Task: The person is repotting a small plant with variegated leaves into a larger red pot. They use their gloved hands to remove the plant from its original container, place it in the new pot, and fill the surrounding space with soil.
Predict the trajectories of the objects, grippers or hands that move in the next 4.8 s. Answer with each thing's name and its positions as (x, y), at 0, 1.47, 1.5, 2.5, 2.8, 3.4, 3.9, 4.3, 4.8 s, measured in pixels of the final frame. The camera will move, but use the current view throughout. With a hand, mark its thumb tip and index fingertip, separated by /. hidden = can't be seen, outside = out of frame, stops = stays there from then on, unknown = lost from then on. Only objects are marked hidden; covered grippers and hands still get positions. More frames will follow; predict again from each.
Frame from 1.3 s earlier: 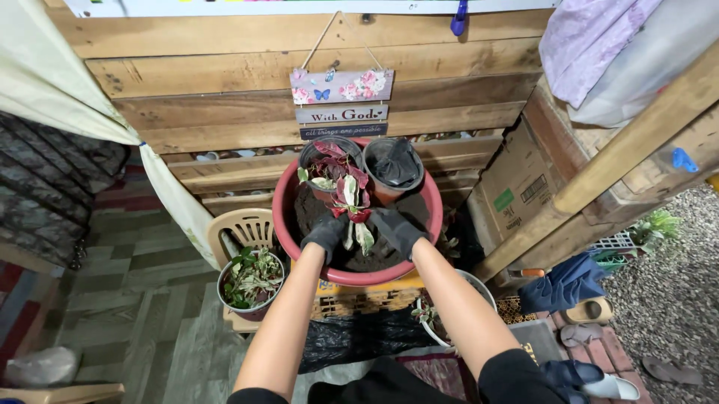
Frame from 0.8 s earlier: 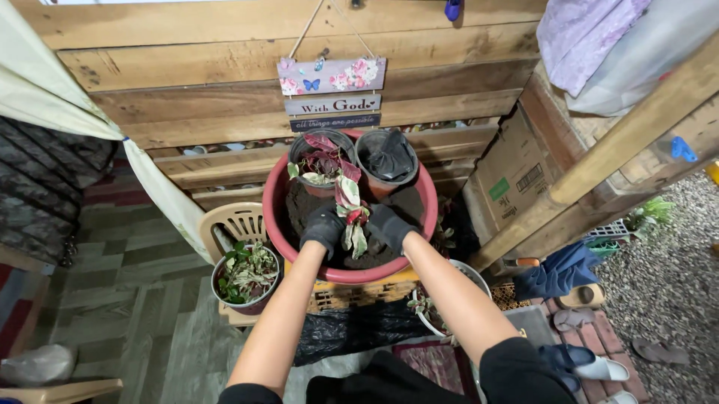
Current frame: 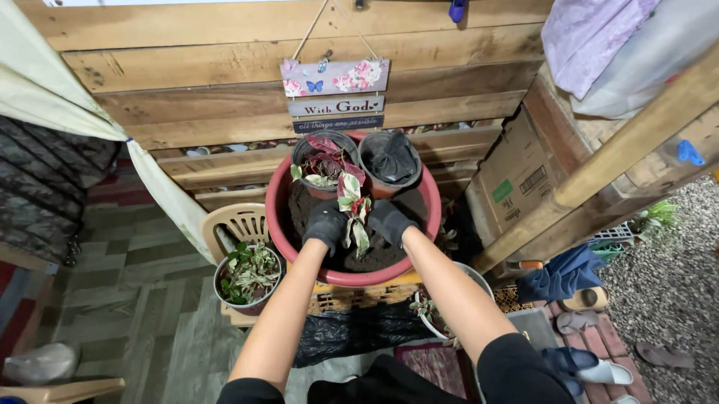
variegated plant in black nursery bag: (355, 213) (354, 208) (355, 207) (353, 212) (355, 212) (371, 233) (370, 245) (359, 234) (378, 218)
left hand: (349, 208)/(348, 202) (348, 212)/(345, 208) (348, 212)/(346, 207) (346, 213)/(341, 212) (344, 210)/(344, 203) (358, 222)/(364, 212) (362, 250)/(374, 235) (337, 236)/(343, 201) (370, 228)/(371, 204)
right hand: (369, 221)/(368, 221) (363, 222)/(360, 212) (363, 222)/(359, 212) (366, 209)/(364, 202) (386, 208)/(385, 206) (379, 212)/(379, 202) (354, 203)/(350, 195) (388, 229)/(383, 220) (384, 240)/(382, 230)

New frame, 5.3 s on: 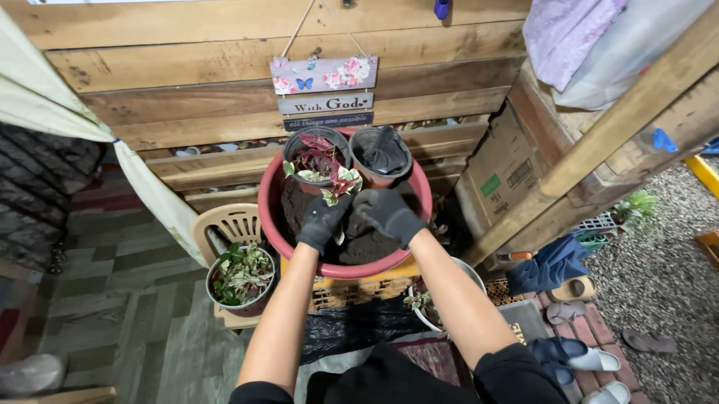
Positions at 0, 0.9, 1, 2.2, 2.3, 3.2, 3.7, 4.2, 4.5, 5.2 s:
variegated plant in black nursery bag: (340, 193) (340, 193) (340, 193) (341, 200) (344, 201) (345, 210) (343, 211) (342, 210) (339, 211) (341, 201)
left hand: (349, 202)/(348, 197) (349, 196)/(346, 193) (350, 200)/(347, 193) (335, 199)/(327, 196) (334, 198)/(327, 196) (335, 213)/(336, 210) (331, 214)/(325, 218) (335, 223)/(339, 224) (335, 222)/(333, 223) (331, 216)/(332, 210)
right hand: (359, 209)/(359, 204) (360, 221)/(375, 221) (358, 228)/(371, 227) (359, 214)/(364, 225) (359, 211)/(364, 220) (361, 214)/(357, 203) (358, 217)/(355, 211) (353, 224)/(349, 213) (345, 221)/(343, 210) (353, 216)/(345, 198)

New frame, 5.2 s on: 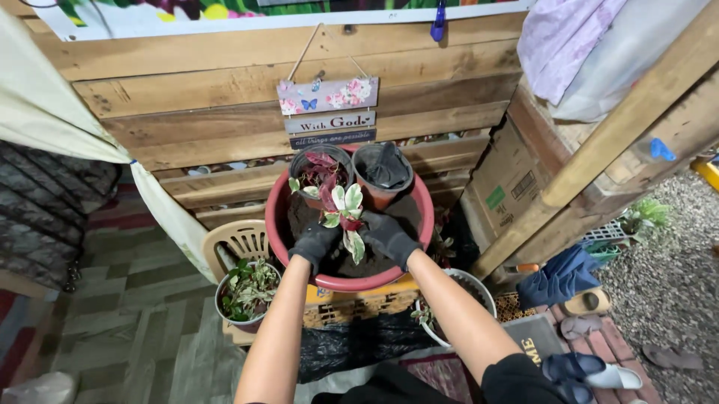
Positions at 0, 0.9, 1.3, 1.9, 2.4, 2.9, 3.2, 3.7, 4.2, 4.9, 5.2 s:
variegated plant in black nursery bag: (346, 220) (349, 229) (348, 230) (353, 242) (352, 235) (347, 233) stops
left hand: (337, 235)/(338, 229) (328, 234)/(332, 224) (339, 230)/(339, 225) (336, 252)/(343, 236) (329, 254)/(336, 230) (336, 245)/(332, 241) (333, 241)/(328, 243) (341, 250)/(339, 238) (344, 252)/(345, 237) (344, 246)/(341, 237) (337, 245)/(337, 241)
right hand: (358, 235)/(350, 217) (365, 231)/(365, 231) (362, 224)/(362, 233) (361, 231)/(358, 229) (372, 256)/(365, 233) (355, 242)/(354, 227) (355, 237)/(356, 231) (361, 259)/(354, 216) (355, 251)/(353, 221) (357, 244)/(348, 227) (351, 241)/(349, 233)

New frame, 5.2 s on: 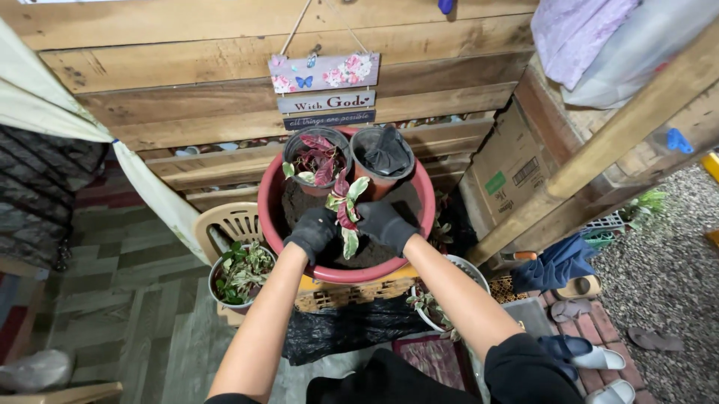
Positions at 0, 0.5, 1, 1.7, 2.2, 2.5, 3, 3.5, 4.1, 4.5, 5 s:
left hand: (338, 227)/(337, 222) (337, 229)/(335, 212) (342, 221)/(345, 211) (336, 219)/(338, 209) (345, 211)/(342, 209) (342, 214)/(341, 212) (334, 216)/(335, 213) (343, 211)/(340, 208) (349, 207)/(346, 201) stops
right hand: (352, 223)/(350, 215) (359, 221)/(351, 209) (356, 220)/(347, 211) (364, 210)/(359, 206) (362, 209)/(357, 207) (361, 210)/(358, 208) (359, 216)/(357, 210) (366, 203)/(360, 195) (367, 196)/(362, 193) (361, 201)/(354, 191) (363, 201)/(356, 192)

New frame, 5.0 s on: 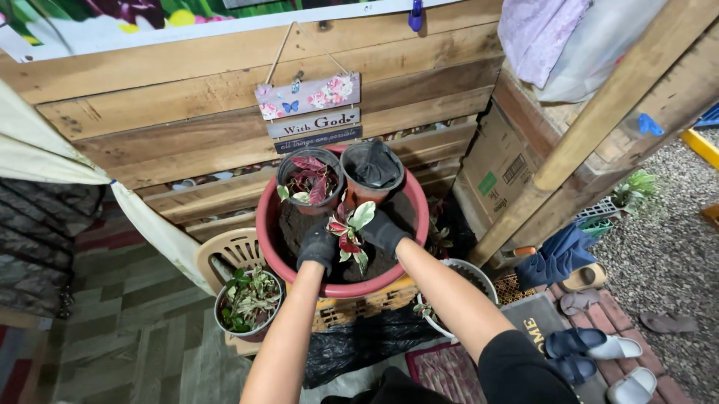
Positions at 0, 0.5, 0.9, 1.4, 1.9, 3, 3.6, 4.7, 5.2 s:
variegated plant in black nursery bag: (349, 233) (350, 231) (347, 229) (345, 231) (349, 232) (345, 230) (340, 235) (334, 250) (336, 254)
left hand: (335, 226)/(336, 222) (335, 230)/(334, 228) (334, 239)/(333, 235) (333, 246)/(335, 242) (334, 250)/(336, 248) (330, 250)/(330, 247) (326, 255)/(330, 252) (321, 258)/(322, 258) (327, 266)/(328, 263)
right hand: (351, 222)/(345, 214) (356, 224)/(353, 220) (356, 227)/(353, 226) (366, 238)/(355, 235) (358, 237)/(352, 227) (359, 238)/(352, 220) (351, 245)/(347, 229) (341, 252)/(341, 255) (343, 251)/(340, 248)

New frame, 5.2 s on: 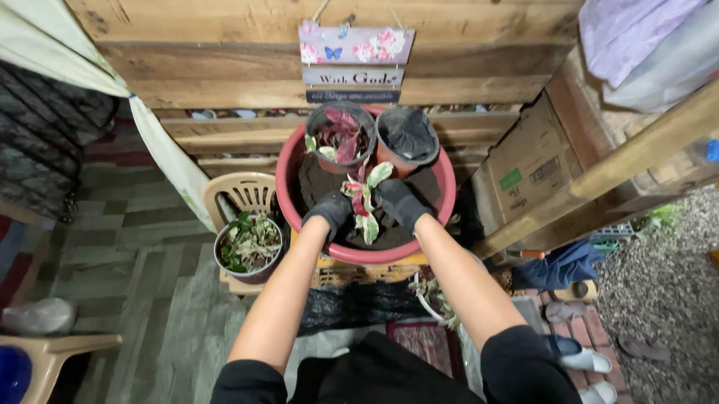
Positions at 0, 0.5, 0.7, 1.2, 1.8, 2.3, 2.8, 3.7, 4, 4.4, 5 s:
variegated plant in black nursery bag: (364, 200) (360, 199) (362, 200) (357, 201) (354, 198) (353, 198) (356, 192) (362, 178) (370, 179) (347, 177) (373, 175)
left hand: (352, 210)/(351, 207) (349, 204)/(348, 203) (351, 206)/(352, 204) (354, 205)/(354, 201) (348, 213)/(354, 204) (337, 209)/(340, 202) (342, 189)/(340, 186) (338, 178)/(350, 178) (342, 177)/(350, 182) (318, 166)/(335, 164) (341, 169)/(368, 162)
right hand: (374, 196)/(370, 194) (367, 194)/(364, 190) (371, 198)/(364, 195) (361, 210)/(352, 186) (357, 210)/(354, 193) (369, 201)/(364, 197) (376, 190)/(377, 193) (390, 174)/(377, 166) (401, 167)/(380, 157) (366, 194)/(371, 165) (356, 208)/(401, 155)

